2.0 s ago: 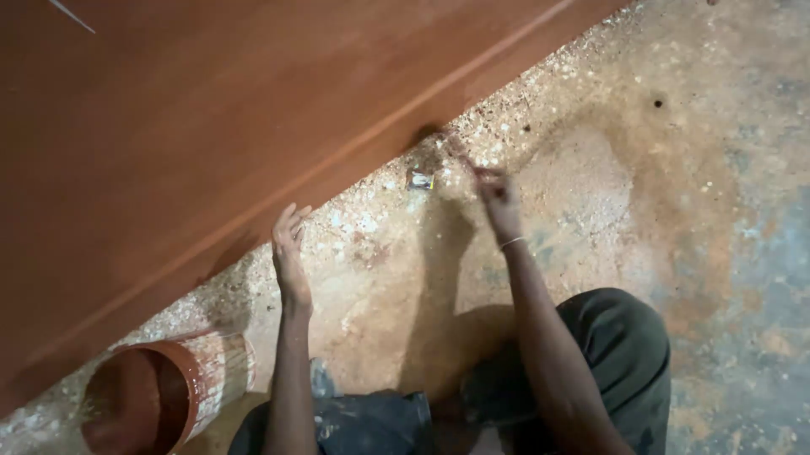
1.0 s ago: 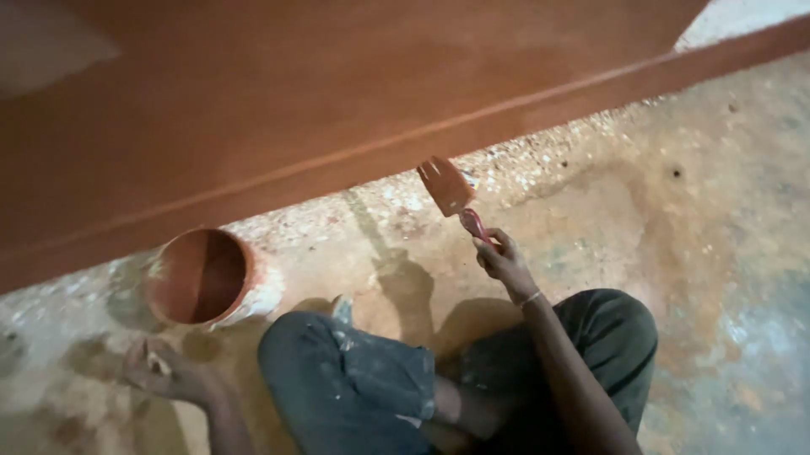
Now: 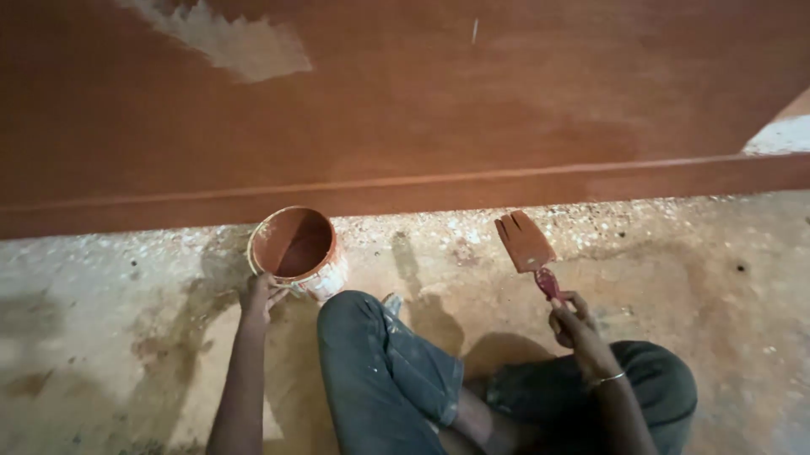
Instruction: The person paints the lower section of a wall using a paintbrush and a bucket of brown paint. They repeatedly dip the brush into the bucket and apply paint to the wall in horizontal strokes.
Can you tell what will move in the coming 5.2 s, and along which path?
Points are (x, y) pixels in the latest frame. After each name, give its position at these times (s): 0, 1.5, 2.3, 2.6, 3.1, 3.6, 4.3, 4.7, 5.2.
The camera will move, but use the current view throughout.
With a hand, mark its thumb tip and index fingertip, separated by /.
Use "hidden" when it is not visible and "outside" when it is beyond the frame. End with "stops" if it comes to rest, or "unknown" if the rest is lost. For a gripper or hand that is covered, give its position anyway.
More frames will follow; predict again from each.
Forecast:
paintbrush with red handle: (537, 262) (423, 247) (495, 231) (511, 222) (492, 220) (642, 186) (783, 110) (679, 152) (646, 191)
bucket of brown paint: (299, 253) (422, 244) (425, 245) (425, 243) (422, 244) (473, 216) stops
left hand: (271, 273)/(272, 276) (382, 237)/(391, 236) (384, 242)/(382, 244) (383, 241)/(386, 239) (379, 240)/(388, 236) (382, 242)/(380, 235) (525, 135)/(509, 119) (541, 215)/(533, 218) (608, 206)/(601, 207)
right hand: (556, 304)/(553, 303) (419, 241)/(443, 236) (541, 223)/(534, 219) (556, 214)/(548, 209) (553, 215)/(508, 210) (688, 237)/(699, 219) outside (747, 180)/(738, 176) (683, 224)/(677, 223)

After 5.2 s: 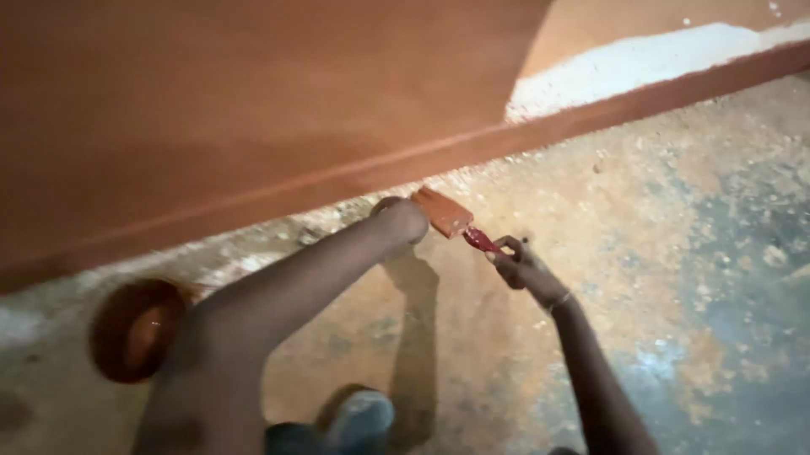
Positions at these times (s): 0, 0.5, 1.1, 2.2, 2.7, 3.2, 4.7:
paintbrush with red handle: (461, 227) (506, 204) (562, 194) (542, 191) (496, 202) (435, 242) (516, 194)
left hand: (430, 243)/(427, 240) (441, 227)/(438, 226) (394, 250)/(392, 251) (409, 263)/(401, 261) (400, 266)/(392, 266) (400, 251)/(387, 247) (390, 261)/(388, 257)
right hand: (497, 265)/(493, 261) (529, 237)/(529, 246) (542, 221)/(538, 225) (536, 219)/(533, 223) (510, 225)/(506, 222) (471, 251)/(471, 251) (519, 220)/(519, 221)

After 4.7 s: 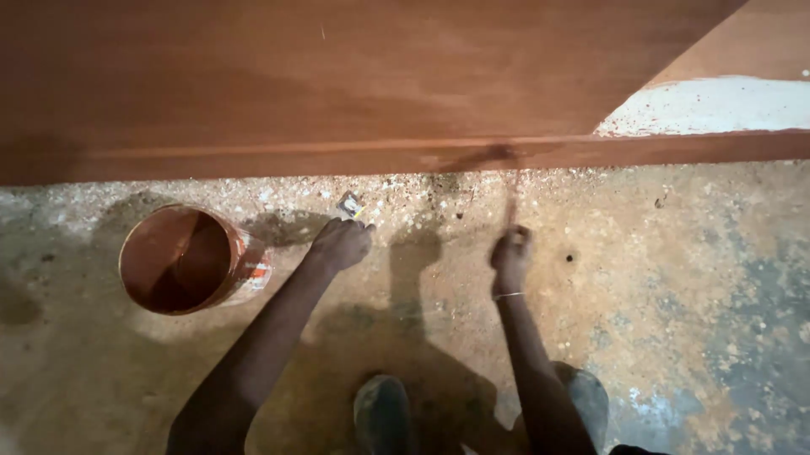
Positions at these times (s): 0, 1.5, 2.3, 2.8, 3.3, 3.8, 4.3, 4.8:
paintbrush with red handle: (511, 202) (516, 203) (473, 207) (534, 203) (530, 211) (491, 208) (363, 224) (195, 262)
left hand: (364, 240)/(365, 235) (369, 238)/(370, 212) (390, 240)/(390, 217) (394, 237)/(391, 223) (394, 236)/(395, 224) (382, 238)/(379, 238) (299, 310)/(295, 298) (219, 325)/(193, 315)
right hand: (506, 230)/(507, 231) (502, 225)/(504, 229) (483, 234)/(485, 235) (519, 229)/(520, 230) (513, 230)/(512, 234) (488, 231)/(488, 232) (394, 248)/(396, 242) (212, 259)/(222, 243)

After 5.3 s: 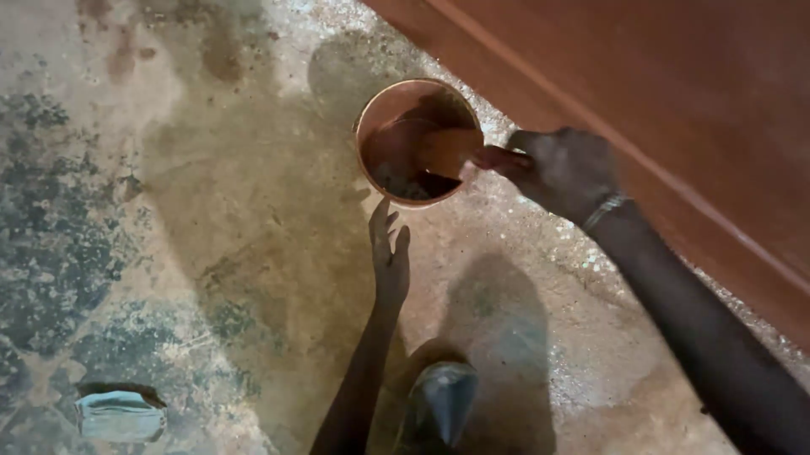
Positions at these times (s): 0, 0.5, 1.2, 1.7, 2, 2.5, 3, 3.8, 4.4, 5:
paintbrush with red handle: (466, 154) (554, 152) (532, 182) (573, 197) (665, 261) (638, 292) (704, 327) (599, 254) (609, 252) (598, 236)
left hand: (405, 229)/(386, 200) (403, 229)/(385, 200) (404, 230)/(387, 202) (422, 249)/(415, 232) (544, 228)/(546, 217) (565, 250)/(558, 242) (569, 253)/(571, 246) (562, 250)/(562, 243) (563, 219)/(576, 203) (543, 215)/(546, 208)
right hand: (494, 167)/(511, 155) (605, 179)/(613, 152) (621, 203)/(569, 179) (628, 243)/(635, 217) (645, 306)/(637, 311) (620, 325)/(613, 316) (671, 339)/(654, 331) (596, 289)/(592, 283) (591, 277)/(587, 274) (567, 262)/(570, 259)

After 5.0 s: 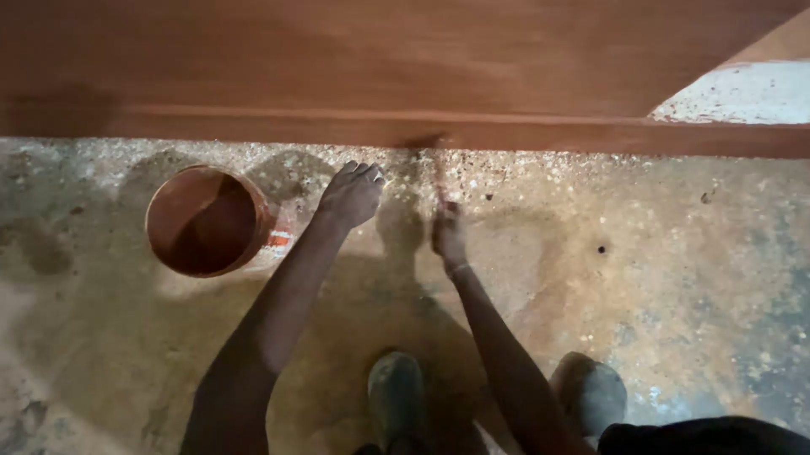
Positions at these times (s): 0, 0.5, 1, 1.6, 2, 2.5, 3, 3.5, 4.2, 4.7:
paintbrush with red handle: (442, 179) (564, 193) (524, 176) (533, 181) (487, 194) (563, 180) (627, 186) (624, 179) (630, 184) (656, 174)
left hand: (372, 197)/(375, 189) (377, 196)/(383, 195) (392, 205)/(391, 207) (429, 203)/(429, 203) (441, 200)/(441, 200) (460, 190)/(468, 182) (461, 187)/(471, 181) (462, 192)/(473, 182) (467, 192)/(477, 184) (473, 191)/(485, 182)
right hand: (434, 214)/(437, 209) (547, 215)/(547, 216) (523, 211)/(524, 205) (533, 213)/(534, 209) (508, 218)/(515, 208) (560, 211)/(570, 204) (603, 210)/(609, 208) (609, 209)/(613, 207) (613, 211)/(605, 200) (631, 207)/(635, 203)

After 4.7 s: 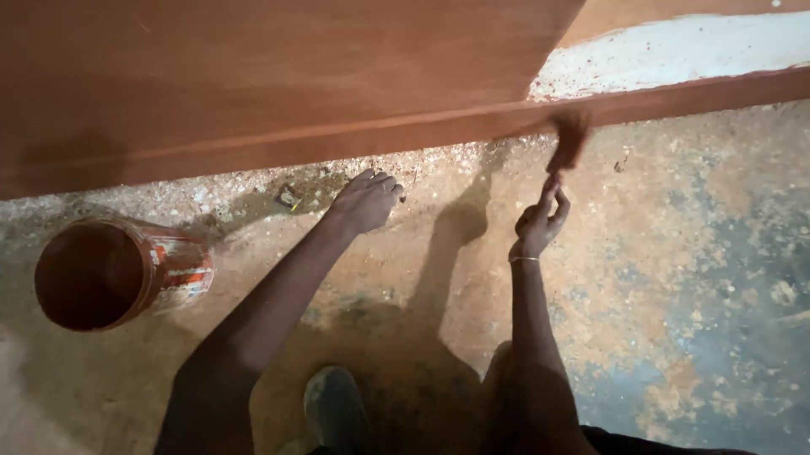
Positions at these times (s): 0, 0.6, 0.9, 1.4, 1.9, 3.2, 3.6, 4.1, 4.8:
paintbrush with red handle: (561, 161) (580, 164) (426, 184) (564, 167) (560, 158) (557, 142) (383, 170) (469, 151) (518, 163)
left hand: (382, 200)/(396, 189) (387, 209)/(397, 202) (390, 220)/(394, 211) (393, 221)/(397, 218) (386, 220)/(392, 215) (364, 244)/(365, 244) (372, 230)/(376, 233) (369, 230)/(370, 229) (333, 247)/(336, 248)
right hand: (543, 196)/(547, 191) (557, 188)/(558, 187) (459, 210)/(454, 196) (530, 189)/(534, 187) (540, 194)/(548, 187) (538, 183)/(548, 159) (422, 213)/(412, 189) (462, 197)/(468, 167) (494, 200)/(515, 189)

